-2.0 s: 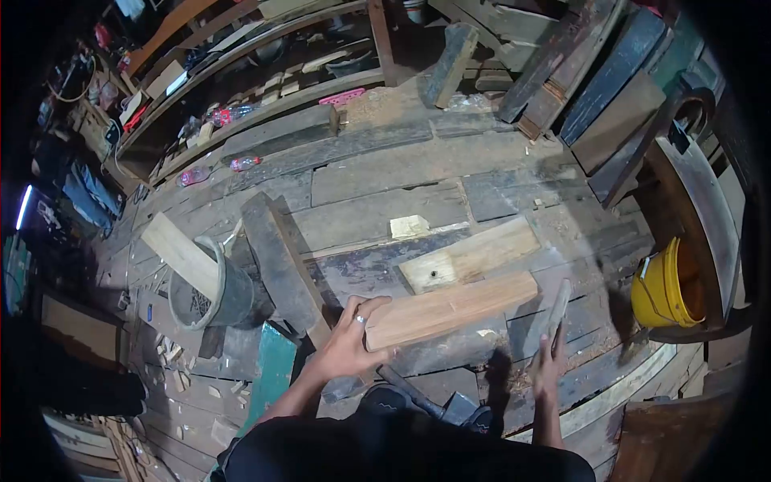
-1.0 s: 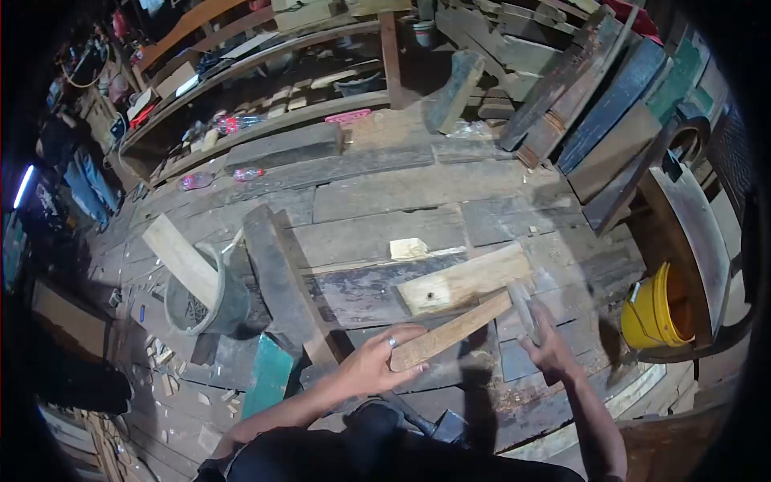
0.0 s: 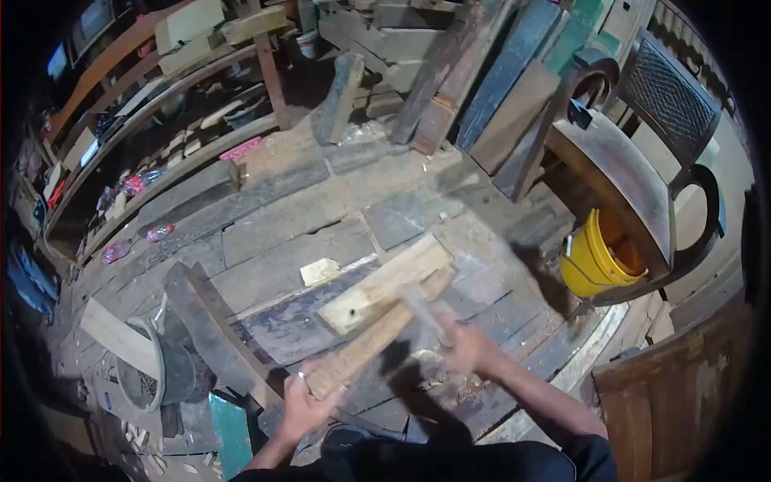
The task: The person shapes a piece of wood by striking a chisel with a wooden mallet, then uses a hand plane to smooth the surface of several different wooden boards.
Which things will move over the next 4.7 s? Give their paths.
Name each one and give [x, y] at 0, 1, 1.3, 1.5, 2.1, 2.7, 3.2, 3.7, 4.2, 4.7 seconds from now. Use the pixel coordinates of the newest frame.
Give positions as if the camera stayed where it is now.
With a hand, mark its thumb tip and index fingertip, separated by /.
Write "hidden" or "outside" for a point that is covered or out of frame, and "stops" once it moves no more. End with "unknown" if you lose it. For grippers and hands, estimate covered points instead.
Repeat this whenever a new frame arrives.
light reddish wooden board: [379, 334] [385, 329] [384, 332] [387, 327] [390, 324] [380, 329] [348, 350] [334, 349] [340, 350] [362, 335]
grey sanding block: [429, 317] [413, 326] [438, 315] [420, 319] [374, 369] [391, 350] [413, 340] [394, 337] [375, 360] [365, 363]
left hand: [350, 390]/[331, 362] [346, 382]/[331, 356] [339, 386]/[325, 363] [342, 384]/[327, 360] [341, 383]/[326, 359] [335, 386]/[321, 358] [337, 383]/[319, 350] [324, 374]/[306, 347] [319, 379]/[303, 351] [299, 365]/[285, 348]
right hand: [440, 352]/[432, 300] [419, 363]/[419, 308] [451, 340]/[440, 290] [438, 361]/[424, 309] [414, 393]/[395, 337] [422, 380]/[402, 331] [431, 374]/[420, 321] [418, 375]/[399, 318] [404, 401]/[380, 340] [398, 398]/[379, 343]

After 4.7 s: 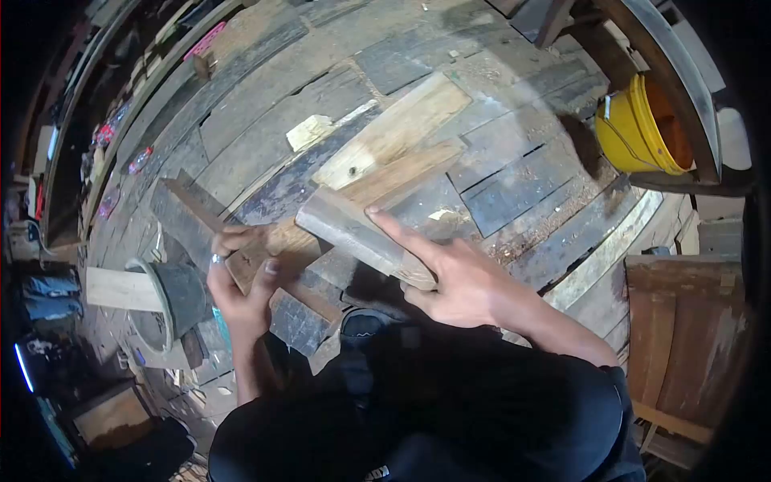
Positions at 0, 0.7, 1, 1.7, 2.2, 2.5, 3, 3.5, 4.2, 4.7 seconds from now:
light reddish wooden board: [355, 200] [371, 200] [372, 194] [337, 215] [335, 217] [326, 207] [334, 208] [331, 211] [435, 121] [479, 115]
grey sanding block: [365, 240] [476, 163] [371, 231] [419, 182] [440, 175] [465, 165] [471, 169] [482, 158] [493, 92] [600, 85]
left hand: [273, 260]/[254, 239] [273, 262]/[256, 242] [249, 250]/[248, 227] [190, 247]/[222, 205] [192, 249]/[225, 210] [186, 228]/[234, 213] [281, 244]/[251, 220] [279, 243]/[227, 195] [453, 184]/[386, 63] [417, 240]/[392, 217]
right hand: [413, 285]/[381, 208] [484, 199]/[483, 152] [427, 281]/[392, 205] [447, 231]/[434, 164] [458, 218]/[454, 155] [467, 203]/[478, 150] [469, 201]/[480, 152] [477, 192]/[484, 163] [453, 167]/[472, 114] [531, 113]/[530, 95]

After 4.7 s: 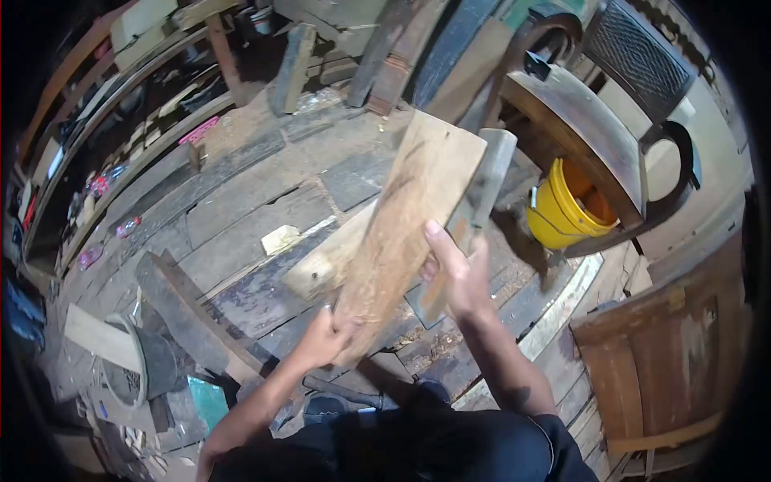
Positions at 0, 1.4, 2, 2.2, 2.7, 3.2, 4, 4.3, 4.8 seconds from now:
light reddish wooden board: [404, 229] [352, 354] [334, 335] [331, 335] [333, 340] stops
grey sanding block: [482, 193] [400, 324] [430, 309] [417, 306] [417, 302] [383, 325] [434, 295] [407, 293] [415, 289]
left hand: [363, 327]/[345, 311] [319, 379]/[311, 374] [312, 352]/[297, 337] [316, 352]/[295, 336] [320, 353]/[297, 342] stops
right hand: [428, 226]/[434, 212] [404, 344]/[399, 321] [419, 318]/[439, 289] [417, 317]/[428, 294] [411, 314]/[420, 308] [388, 338]/[395, 328] [425, 300]/[440, 304] [401, 307]/[417, 306] [409, 294]/[425, 296]

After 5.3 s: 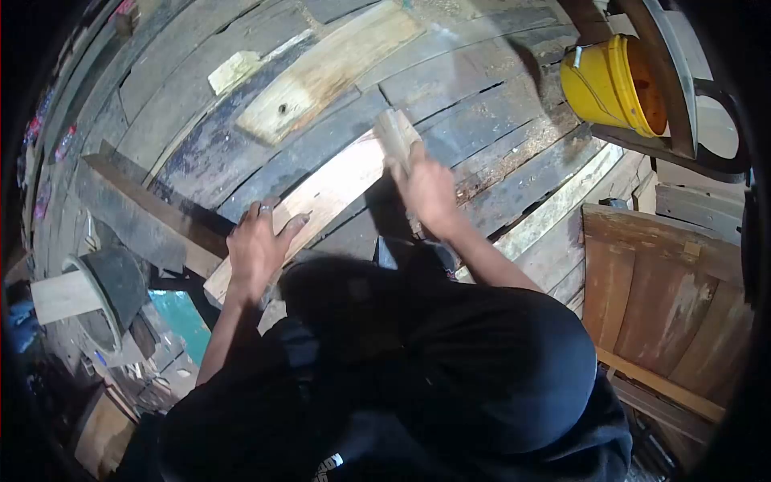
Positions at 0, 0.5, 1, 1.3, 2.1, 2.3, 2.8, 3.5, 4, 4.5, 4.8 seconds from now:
grey sanding block: [399, 145] [418, 135] [383, 150] [381, 151] [394, 149] [376, 155] [350, 175] [416, 126] [383, 147] [376, 148] [425, 123]
left hand: [301, 217]/[272, 200] [309, 218]/[280, 198] [309, 213]/[281, 194] [310, 210]/[279, 191] [311, 217]/[281, 197] [311, 212]/[281, 192] [310, 211]/[280, 196] [313, 210]/[284, 192] [311, 210]/[282, 194] [261, 300]/[227, 245] [245, 304]/[209, 264]
right hand: [391, 161]/[416, 157] [408, 143]/[429, 145] [382, 166]/[403, 159] [376, 165]/[401, 158] [393, 157]/[416, 156] [376, 170]/[397, 168] [356, 195]/[375, 183] [412, 136]/[431, 140] [383, 164]/[404, 159] [377, 169]/[394, 160] [419, 134]/[438, 135]

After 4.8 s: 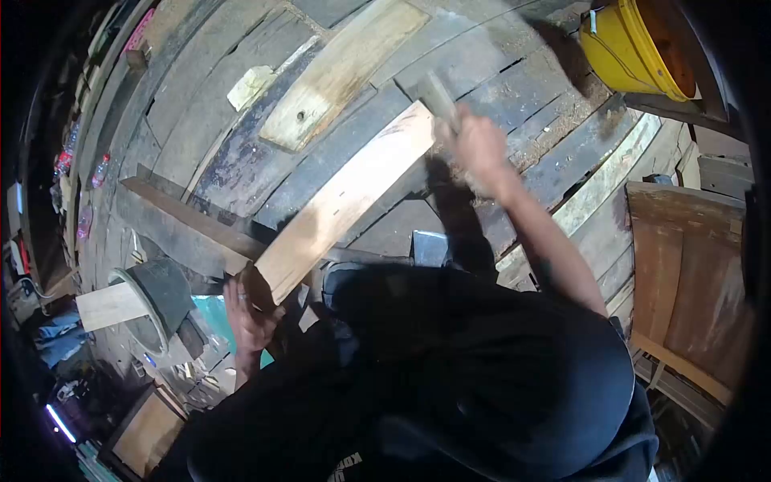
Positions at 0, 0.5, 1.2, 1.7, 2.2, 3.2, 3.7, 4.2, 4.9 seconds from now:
light reddish wooden board: [346, 195] [344, 190] [329, 205] [329, 205] [328, 205] [336, 199] [338, 197] [336, 197] [329, 205]
grey sanding block: [445, 111] [464, 121] [423, 125] [423, 122] [425, 129] [385, 151] [361, 173] [343, 189] [417, 121]
left hand: [282, 305]/[245, 269] [293, 281]/[252, 246] [320, 247]/[306, 203] [322, 246]/[307, 204] [322, 244]/[306, 201] [322, 243]/[305, 200] [322, 244]/[304, 202] [323, 243]/[288, 202] [323, 245]/[289, 203]
right hand: [440, 123]/[461, 121] [459, 127]/[477, 129] [428, 143]/[423, 98] [432, 143]/[426, 94] [432, 138]/[422, 91] [400, 166]/[375, 124] [383, 196]/[356, 154] [370, 200]/[340, 165] [419, 141]/[417, 94]

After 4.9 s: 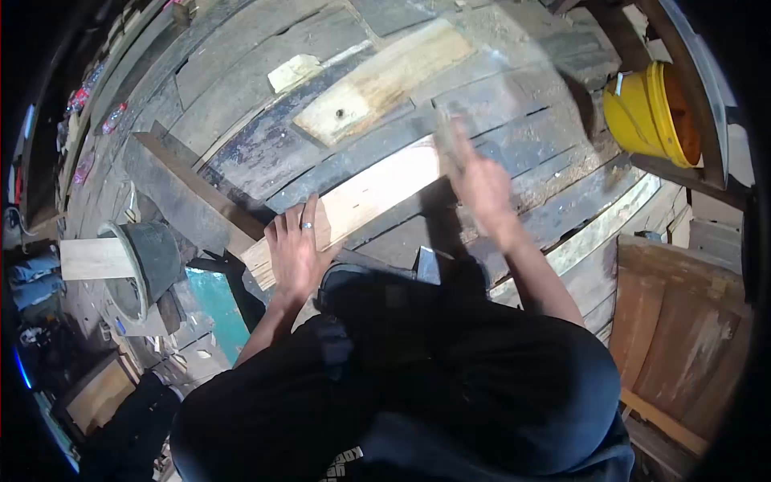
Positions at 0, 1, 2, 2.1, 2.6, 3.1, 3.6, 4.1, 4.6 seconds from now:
light reddish wooden board: [351, 205] [354, 200] [361, 198] [361, 199] [351, 206] [341, 211] [339, 209] [332, 183] [340, 177]
grey sanding block: [449, 145] [464, 138] [432, 155] [369, 197] [365, 200] [497, 168] [503, 165] [478, 145] [410, 139]
left hand: [336, 243]/[313, 194] [335, 243]/[313, 194] [337, 241]/[313, 192] [338, 241]/[313, 192] [338, 241]/[312, 192] [331, 249]/[303, 200] [297, 276]/[266, 229] [272, 248]/[254, 233] [265, 255]/[244, 239]
right hand: [447, 163]/[456, 119] [466, 154]/[474, 112] [433, 179]/[427, 137] [399, 212]/[387, 169] [383, 221]/[367, 182] [491, 170]/[513, 138] [490, 196]/[516, 166] [472, 177]/[497, 138] [436, 189]/[433, 139]

